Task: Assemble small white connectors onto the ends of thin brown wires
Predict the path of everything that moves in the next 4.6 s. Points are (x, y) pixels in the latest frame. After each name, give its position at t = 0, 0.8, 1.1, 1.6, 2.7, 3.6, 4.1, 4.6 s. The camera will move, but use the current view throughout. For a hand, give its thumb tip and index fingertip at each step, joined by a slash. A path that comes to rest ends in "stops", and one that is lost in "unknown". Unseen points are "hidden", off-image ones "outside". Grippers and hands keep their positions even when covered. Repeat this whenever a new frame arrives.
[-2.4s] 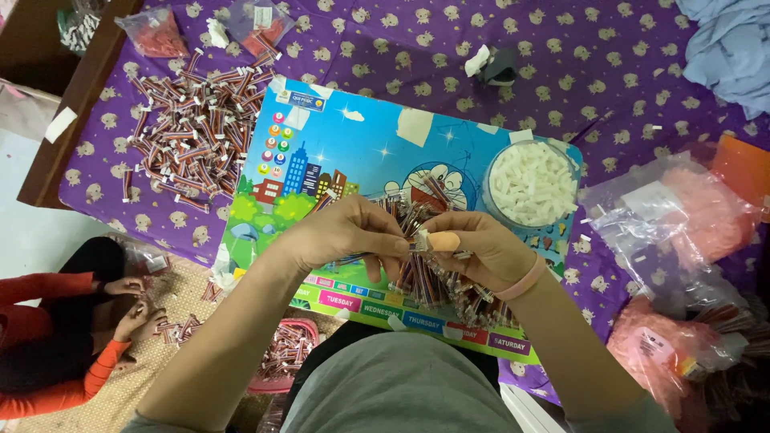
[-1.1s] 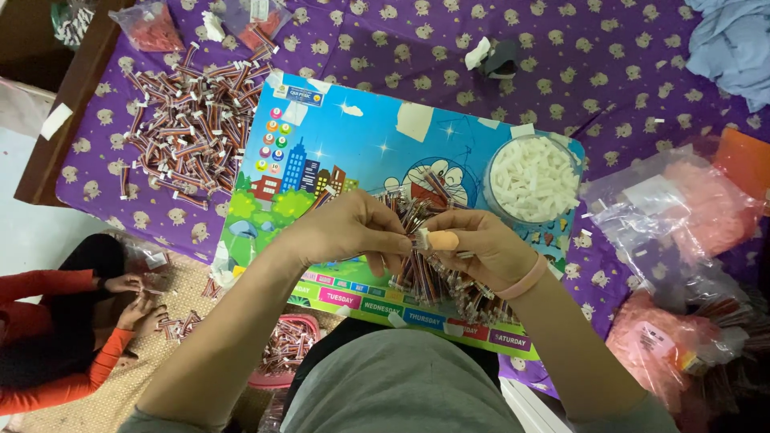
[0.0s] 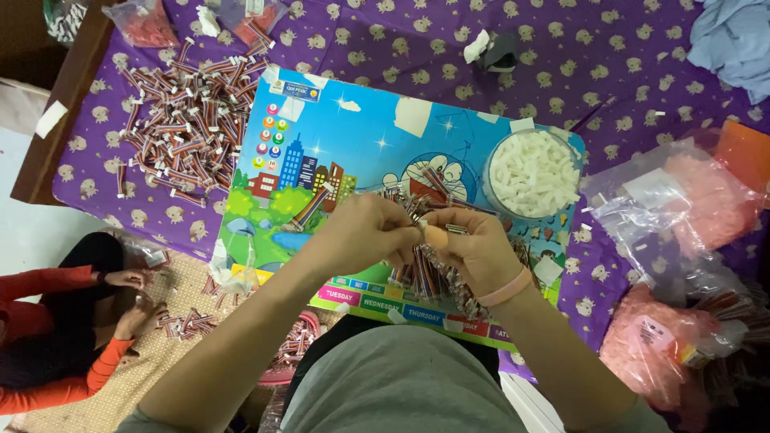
thin brown striped wire strip: (411, 229) (412, 226) (412, 227) (403, 225) (309, 213) stops
thin brown striped wire strip: hidden hidden hidden hidden (387, 221) (386, 217) (395, 218) (401, 248)
left hand: (419, 233)/(415, 253) (407, 228)/(409, 241) (410, 231)/(408, 253) (409, 226)/(405, 236) (381, 232)/(375, 237) (390, 240)/(367, 241) (413, 238)/(418, 235) (413, 223)/(426, 235)
right hand: (426, 232)/(422, 226) (424, 231)/(421, 228) (422, 232)/(418, 231) (425, 229)/(423, 224) (407, 233)/(406, 231) (417, 226)/(410, 227) (404, 248)/(402, 247) (437, 231)/(423, 229)

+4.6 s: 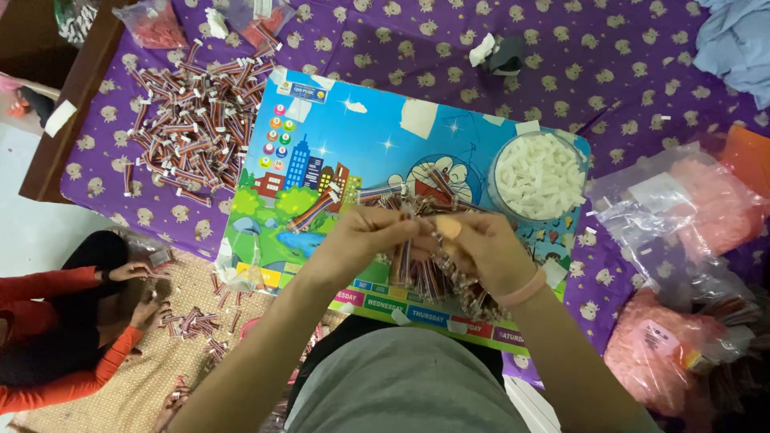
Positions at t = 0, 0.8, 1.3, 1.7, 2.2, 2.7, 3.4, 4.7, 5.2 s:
thin brown striped wire strip: (407, 247) (418, 226) (417, 233) (420, 243) (423, 242) (422, 252) (423, 262) (416, 239) (408, 243)
small white connector: hidden hidden (433, 227) (432, 232) (430, 236) (433, 248) (432, 257) (431, 235) (423, 245)
left hand: (420, 221)/(432, 233) (419, 223)/(428, 226) (410, 231)/(422, 235) (414, 247)/(426, 246) (419, 245)/(432, 244) (417, 255)/(424, 262) (419, 267)/(421, 276) (422, 246)/(428, 260) (408, 247)/(415, 255)
right hand: (443, 230)/(428, 228) (434, 204)/(418, 208) (439, 235)/(422, 215) (441, 235)/(421, 220) (441, 241)/(427, 225) (446, 246)/(430, 233) (444, 254)/(428, 242) (434, 242)/(428, 235) (424, 248)/(419, 242)

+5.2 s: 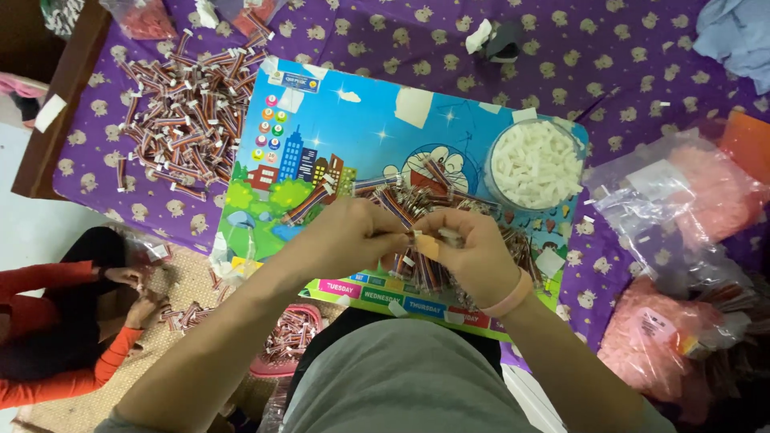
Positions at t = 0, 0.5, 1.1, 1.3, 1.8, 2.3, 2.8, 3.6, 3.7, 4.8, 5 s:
thin brown striped wire strip: (401, 235) (408, 224) (365, 222) (351, 221) (314, 220) stops
thin brown striped wire strip: hidden hidden hidden hidden (389, 210) (422, 196) (444, 193) (441, 222) (439, 219) (424, 239) (421, 238)
small white connector: (416, 236) (422, 226) hidden hidden hidden (338, 209) stops
left hand: (401, 238)/(409, 247) (408, 231)/(408, 236) (333, 195)/(331, 192) (366, 187)/(367, 185) (394, 196)/(383, 203) (403, 176)/(418, 197) (431, 199)/(442, 194) (455, 226)/(457, 241) (459, 236)/(457, 255) (422, 250)/(435, 253) (422, 248)/(436, 251)
right hand: (419, 239)/(413, 234) (422, 231)/(418, 224) (451, 206)/(436, 202) (448, 208)/(434, 199) (394, 229)/(387, 217) (426, 211)/(419, 216) (440, 226)/(440, 239) (464, 198)/(452, 208) (447, 201)/(438, 206) (440, 231)/(425, 219) (440, 236)/(423, 222)

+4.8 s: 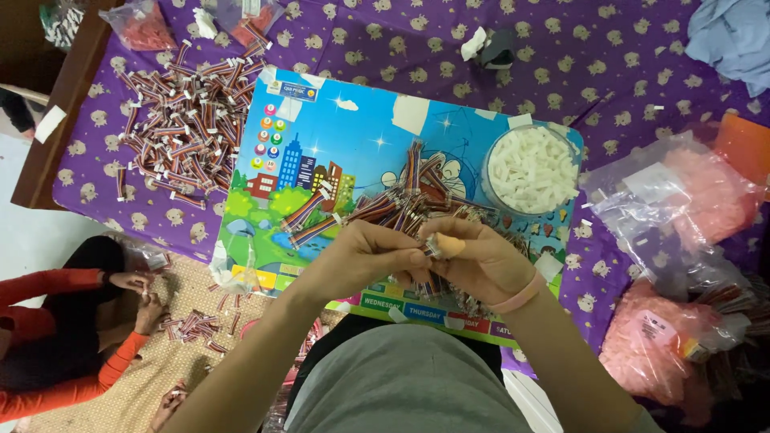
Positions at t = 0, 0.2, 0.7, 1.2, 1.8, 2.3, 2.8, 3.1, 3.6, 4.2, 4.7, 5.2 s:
thin brown striped wire strip: (423, 247) (421, 246) (421, 252) (417, 257) (419, 256) (418, 254) (424, 234) (413, 240) (409, 242) (316, 212) stops
thin brown striped wire strip: hidden hidden hidden hidden hidden hidden hidden hidden hidden hidden (430, 188) (422, 222)
left hand: (422, 258)/(434, 260) (422, 255)/(435, 258) (421, 262)/(432, 265) (412, 261)/(423, 268) (414, 260)/(420, 266) (415, 254)/(418, 261) (422, 239)/(428, 253) (410, 243)/(424, 257) (407, 243)/(410, 263) (421, 183)/(403, 185) (435, 193)/(432, 197) (429, 194)/(444, 203)
right hand: (439, 237)/(424, 226) (439, 242)/(422, 229) (433, 253)/(419, 235) (444, 254)/(430, 243) (445, 252)/(431, 242) (438, 253)/(429, 244) (435, 239)/(431, 231) (431, 243)/(425, 236) (422, 244)/(415, 237) (479, 198)/(465, 200) (421, 208)/(417, 212) (441, 240)/(433, 248)

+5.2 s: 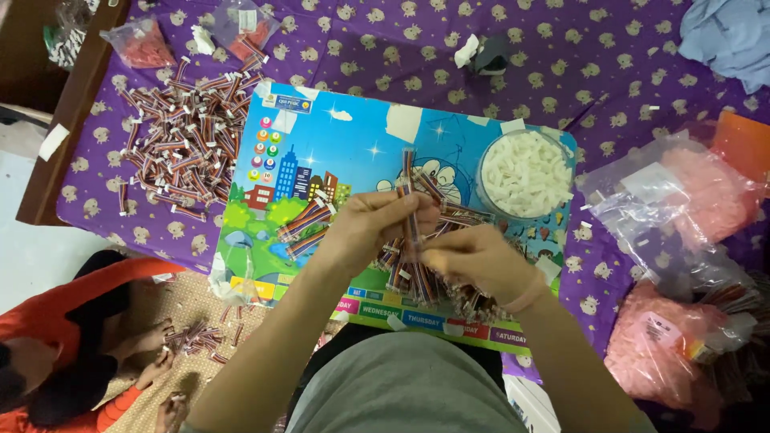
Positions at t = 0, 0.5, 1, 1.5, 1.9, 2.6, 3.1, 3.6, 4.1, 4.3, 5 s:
thin brown striped wire strip: (413, 229) (427, 224) (420, 242) (430, 248) (431, 242) (427, 254) (423, 255) (417, 254) (418, 245) (407, 252) (409, 238)
small white connector: hidden hidden hidden (437, 228) (436, 231) (440, 251) (437, 251) (432, 253) (433, 241) stops
left hand: (417, 201)/(432, 210) (426, 218)/(432, 231) (418, 247)/(428, 254) (436, 252)/(447, 255) (438, 247)/(449, 249) (431, 261)/(434, 271) (427, 262)/(430, 269) (423, 255)/(423, 267) (426, 246)/(428, 260) (424, 233)/(425, 254) (415, 239)/(418, 252)
right hand: (432, 246)/(426, 254) (444, 208)/(424, 201) (442, 240)/(432, 220) (442, 227)/(431, 211) (449, 225)/(434, 212) (454, 250)/(440, 242) (453, 251)/(439, 243) (439, 256)/(432, 246) (438, 249)/(431, 238) (433, 245)/(427, 237) (430, 246)/(424, 238)

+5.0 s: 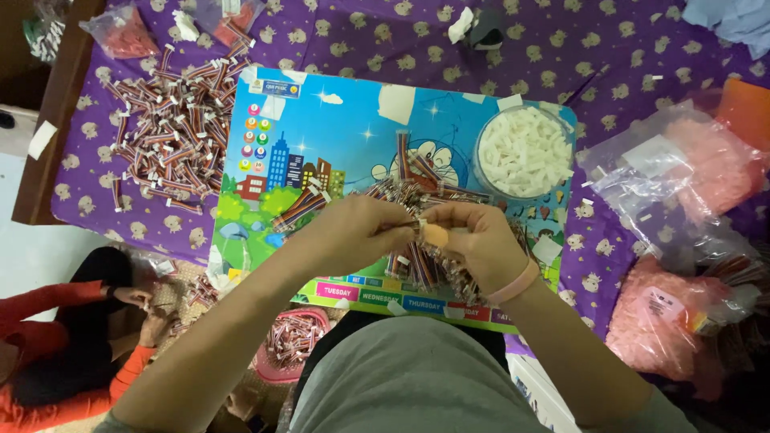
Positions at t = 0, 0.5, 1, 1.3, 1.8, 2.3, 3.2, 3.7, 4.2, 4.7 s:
thin brown striped wire strip: (403, 225) (391, 229) (301, 215) stops
thin brown striped wire strip: (402, 155) (402, 155) (402, 155) (392, 148) (375, 137) (413, 167) (389, 174) (394, 216) (404, 241) (403, 222)
small white connector: (422, 226) (406, 229) hidden hidden hidden hidden hidden hidden hidden hidden
left hand: (408, 227)/(411, 240) (393, 229)/(387, 235) (412, 166)/(394, 169) (393, 159)/(382, 162) (377, 158)/(374, 158) (434, 177)/(438, 159) (412, 180)/(425, 187) (402, 181)/(420, 185) (420, 222)/(421, 236) (402, 208)/(412, 213)
right hand: (425, 233)/(417, 225) (413, 228)/(409, 218) (470, 177)/(458, 179) (450, 186)/(440, 187) (446, 187)/(438, 183) (427, 188)/(416, 196) (412, 209)/(410, 208) (440, 212)/(429, 210) (418, 190)/(412, 195) (439, 212)/(422, 194)

